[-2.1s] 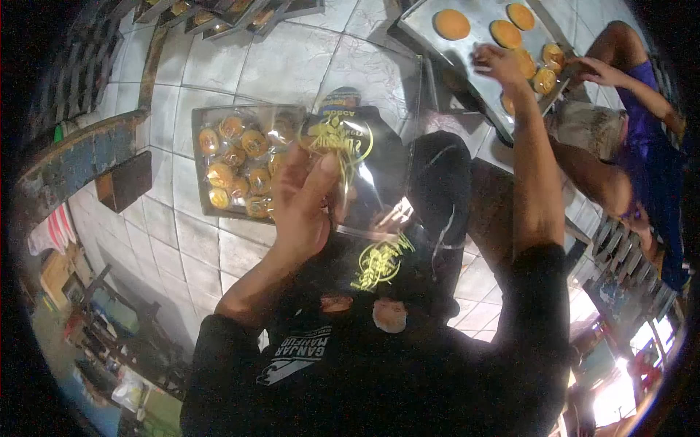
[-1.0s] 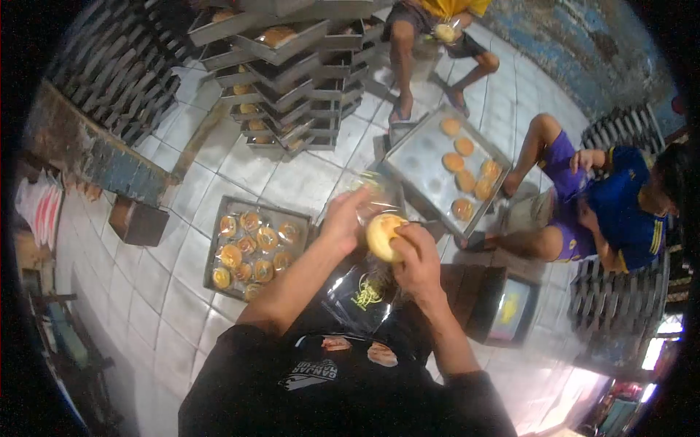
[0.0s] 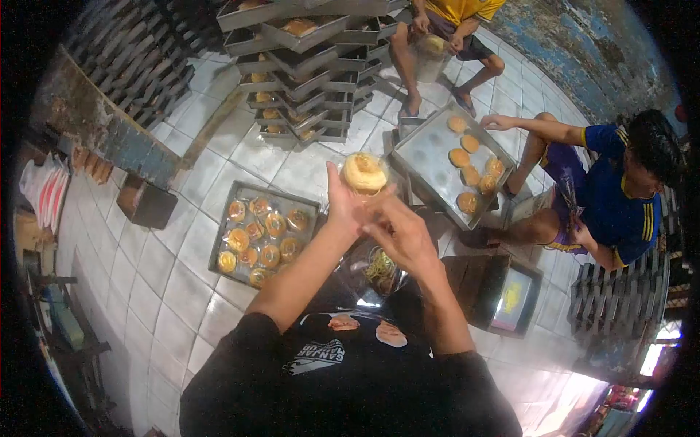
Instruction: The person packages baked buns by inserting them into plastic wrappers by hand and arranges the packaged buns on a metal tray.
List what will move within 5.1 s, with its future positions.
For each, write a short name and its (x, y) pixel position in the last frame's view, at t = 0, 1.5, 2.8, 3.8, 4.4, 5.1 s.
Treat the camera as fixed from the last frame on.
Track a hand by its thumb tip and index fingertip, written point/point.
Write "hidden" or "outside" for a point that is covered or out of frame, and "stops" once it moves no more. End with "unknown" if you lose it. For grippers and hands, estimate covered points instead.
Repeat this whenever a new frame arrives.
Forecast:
round golden bun: (364, 174) (375, 230) (420, 153) stops
round golden bun: (459, 157) (459, 157) (459, 157) (459, 157) (457, 159) (408, 204)
clear plastic wrapper with yellow logo: (365, 179) (375, 221) (420, 153) stops
clear plastic wrapper with yellow logo: (376, 271) (376, 271) (377, 270) (355, 195) (346, 209) (370, 173)
left hand: (334, 163)/(373, 162) (359, 172)/(367, 180) (372, 259)/(385, 252) (361, 180)/(368, 192) (370, 177)/(371, 186) (367, 163)/(367, 167)
right hand: (369, 230)/(373, 214) (396, 178)/(396, 191) (409, 266)/(416, 238) (450, 201)/(452, 202) (457, 154)/(465, 160) (409, 218)/(424, 192)

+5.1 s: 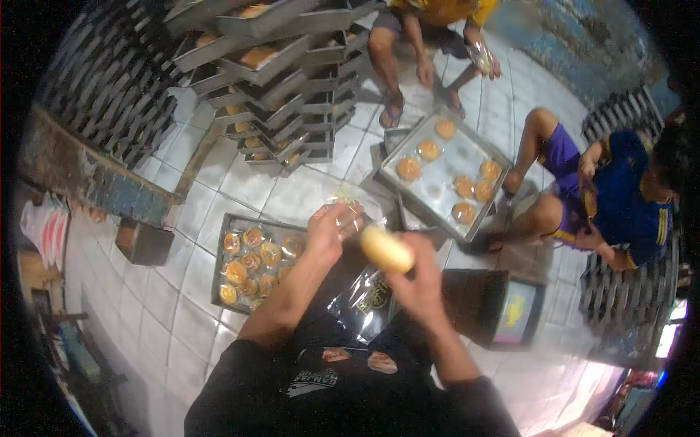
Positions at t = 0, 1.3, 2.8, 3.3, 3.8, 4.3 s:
round golden bun: (386, 249) (334, 214) (321, 218) (331, 232) (358, 252) (351, 243)
clear plastic wrapper with yellow logo: (350, 208) (340, 215) (326, 223) (336, 235) (359, 243) (353, 243)
left hand: (343, 202)/(345, 204) (304, 203)/(334, 196) (286, 212)/(315, 201) (300, 224)/(332, 218) (341, 229)/(343, 234) (313, 251)/(316, 258)
right hand: (388, 264)/(401, 236) (333, 370)/(345, 363) (360, 281)/(365, 275) (370, 276)/(380, 263) (367, 241)/(372, 243) (371, 262)/(375, 275)

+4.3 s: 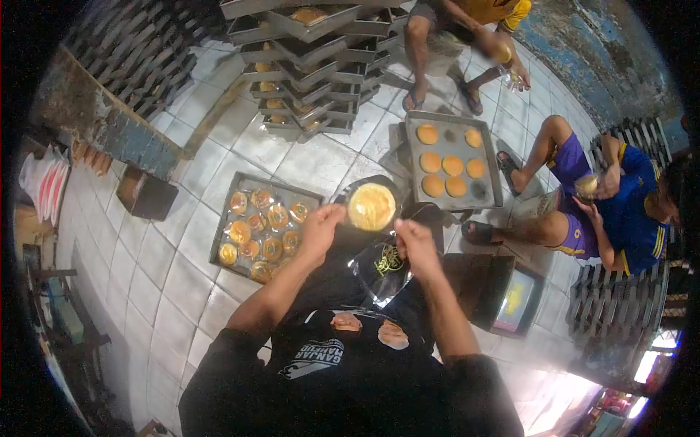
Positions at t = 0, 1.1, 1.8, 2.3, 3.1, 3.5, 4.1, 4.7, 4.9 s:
round golden bun: (371, 208) (386, 213) hidden hidden (482, 189) stops
round golden bun: (433, 186) (433, 186) (433, 186) (433, 186) (433, 186) (437, 173) (477, 195) (393, 206) (399, 199)
clear plastic wrapper with yellow logo: (371, 209) (388, 216) hidden hidden (482, 189) stops
clear plastic wrapper with yellow logo: (384, 264) hidden (391, 256) (416, 249) (391, 189) (393, 181) (383, 171) (385, 196) (390, 193)
left hand: (341, 205)/(342, 213) (384, 243)/(383, 210) (370, 251)/(377, 240) (396, 251)/(396, 248) (376, 191)/(376, 196) (373, 189)/(370, 186) (366, 159)/(371, 163) (366, 191)/(382, 189) (371, 179)/(385, 168)
right hand: (396, 223)/(398, 237) (406, 227)/(381, 209) (402, 255)/(433, 212) (438, 246)/(449, 218) (440, 193)/(443, 196) (426, 180)/(435, 178) (446, 220)/(459, 199) (382, 233)/(383, 207) (395, 220)/(394, 193)

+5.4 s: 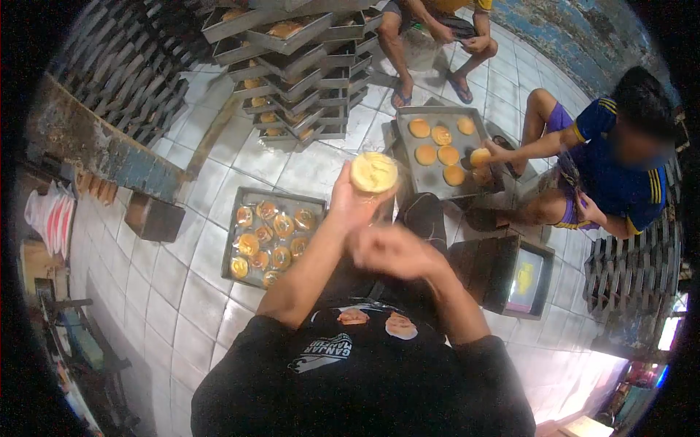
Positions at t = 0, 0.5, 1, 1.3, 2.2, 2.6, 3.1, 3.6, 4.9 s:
round golden bun: (373, 173) (373, 214) (371, 197) (361, 217) (429, 185) stops
clear plastic wrapper with yellow logo: (374, 176) (375, 213) (371, 194) (360, 219) (429, 185) stops
left hand: (346, 159)/(376, 159) (344, 178)/(362, 178) (334, 174)/(340, 181) (335, 208)/(339, 217) (403, 210)/(400, 201) (396, 208)/(394, 201) stops
right hand: (360, 264)/(368, 259) (390, 205)/(396, 195) (408, 182)/(408, 199) (386, 231)/(386, 238) (502, 261)/(475, 257) (478, 271)/(460, 271) (420, 227)/(431, 213) (466, 259)/(472, 254) (513, 280)/(525, 280)

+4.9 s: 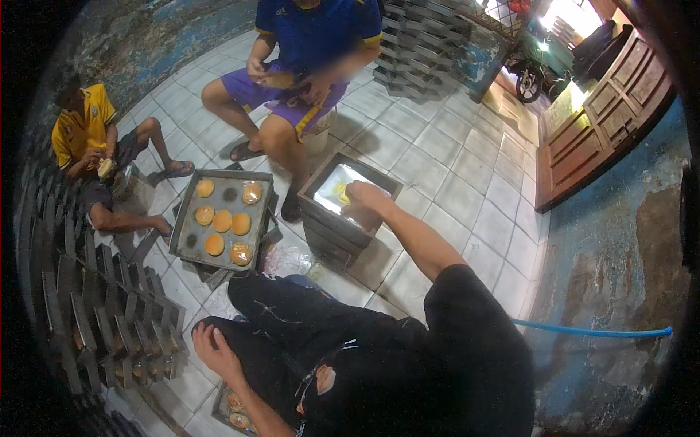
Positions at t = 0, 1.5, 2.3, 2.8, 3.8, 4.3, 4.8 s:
round golden bun: (214, 244) (214, 244) (214, 244) (213, 245) (211, 326) (188, 359) (178, 350)
stack of clear printed wrappers: (343, 193) (257, 345) (268, 354) stops
clear plastic wrapper with yellow logo: hidden hidden (211, 353) (187, 342) (175, 331) (182, 357) (177, 349)
left hand: (216, 332)/(211, 328) (233, 368)/(233, 352) (216, 366)/(221, 364) (185, 346)/(191, 341) (177, 327)/(184, 319) (196, 368)/(194, 352) (170, 360)/(170, 343)
right hand: (342, 212)/(349, 195) (239, 328)/(231, 313) (216, 255)/(223, 257) (207, 245)/(208, 240) (226, 326)/(209, 329) (211, 365)/(186, 363) (198, 352)/(175, 346)

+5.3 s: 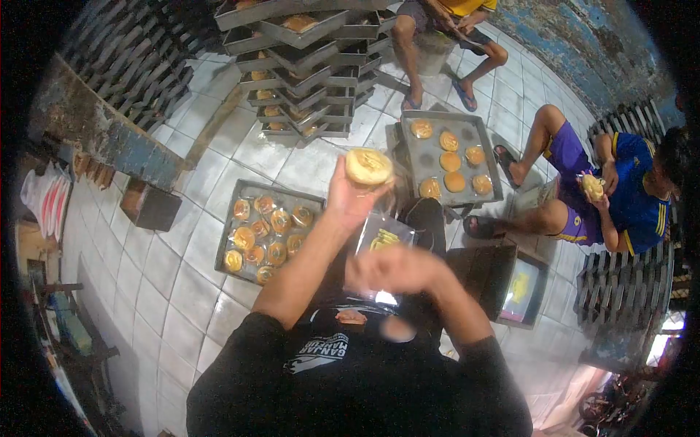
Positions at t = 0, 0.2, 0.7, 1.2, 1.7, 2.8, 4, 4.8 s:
round golden bun: (369, 167) (347, 165) (359, 175) (364, 174) (372, 200) (380, 214) (427, 152) (427, 152)
clear plastic wrapper with yellow logo: (371, 174) (350, 173) (360, 183) (364, 183) (371, 206) (380, 217) (427, 152) (427, 152)
clear plastic wrapper with yellow logo: hidden hidden hidden hidden hidden hidden (363, 174) (378, 162)
left hand: (338, 151)/(373, 149) (319, 156)/(349, 147) (332, 161)/(361, 157) (339, 159)/(373, 162) (341, 174)/(373, 177) (352, 203)/(355, 209) (364, 180)/(369, 187) (375, 163)/(374, 169)
right hand: (364, 291)/(372, 284) (372, 226)/(377, 218) (369, 223)/(375, 216) (373, 221)/(380, 202) (393, 222)/(403, 203) (405, 223)/(404, 216) (453, 207)/(455, 205) (450, 177)/(454, 176)

